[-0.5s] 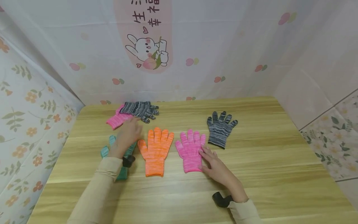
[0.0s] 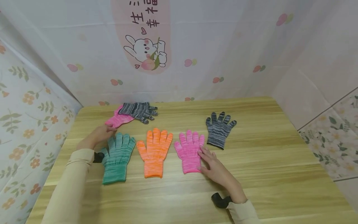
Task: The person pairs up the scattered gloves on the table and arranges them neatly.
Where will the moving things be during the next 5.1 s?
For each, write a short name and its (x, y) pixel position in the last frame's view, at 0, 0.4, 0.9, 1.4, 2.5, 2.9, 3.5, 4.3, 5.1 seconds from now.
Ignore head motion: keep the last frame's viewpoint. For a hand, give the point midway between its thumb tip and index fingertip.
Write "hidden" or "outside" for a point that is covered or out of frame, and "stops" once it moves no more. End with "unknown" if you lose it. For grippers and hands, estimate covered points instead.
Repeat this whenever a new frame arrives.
pink knit glove: (120, 118) (120, 112) (113, 97) (155, 108) (196, 128) (192, 141) (192, 148) stops
left hand: (115, 130) (108, 112) (103, 89) (157, 92) (200, 122) (202, 153) (200, 167) (190, 157) (184, 168)

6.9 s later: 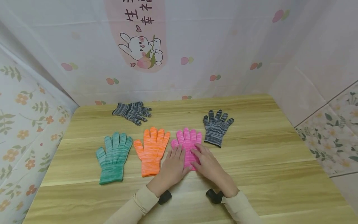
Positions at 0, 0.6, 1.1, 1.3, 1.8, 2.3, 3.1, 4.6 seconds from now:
dark gray striped knit glove: (216, 128) (216, 129) (223, 142) stops
right hand: (193, 156) (218, 151) (229, 165) (231, 165) (236, 156) stops

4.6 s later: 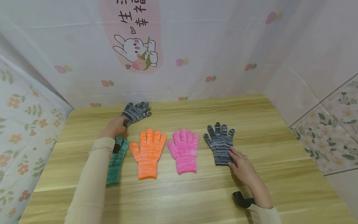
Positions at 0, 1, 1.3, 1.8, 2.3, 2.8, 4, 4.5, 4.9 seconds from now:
dark gray striped knit glove: (135, 113) (129, 113) (130, 114) (157, 109) (209, 112) (229, 117) (222, 142) stops
left hand: (127, 122) (130, 123) (132, 122) (154, 104) (206, 107) (225, 114) (215, 154) (214, 161) (214, 153)

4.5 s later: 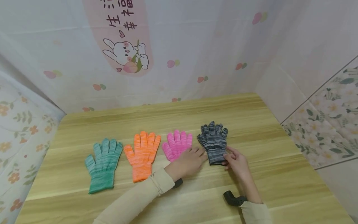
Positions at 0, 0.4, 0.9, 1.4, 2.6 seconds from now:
left hand: (208, 161) (207, 152) (219, 152) stops
right hand: (228, 150) (227, 152) (222, 134) (205, 127) (217, 122)

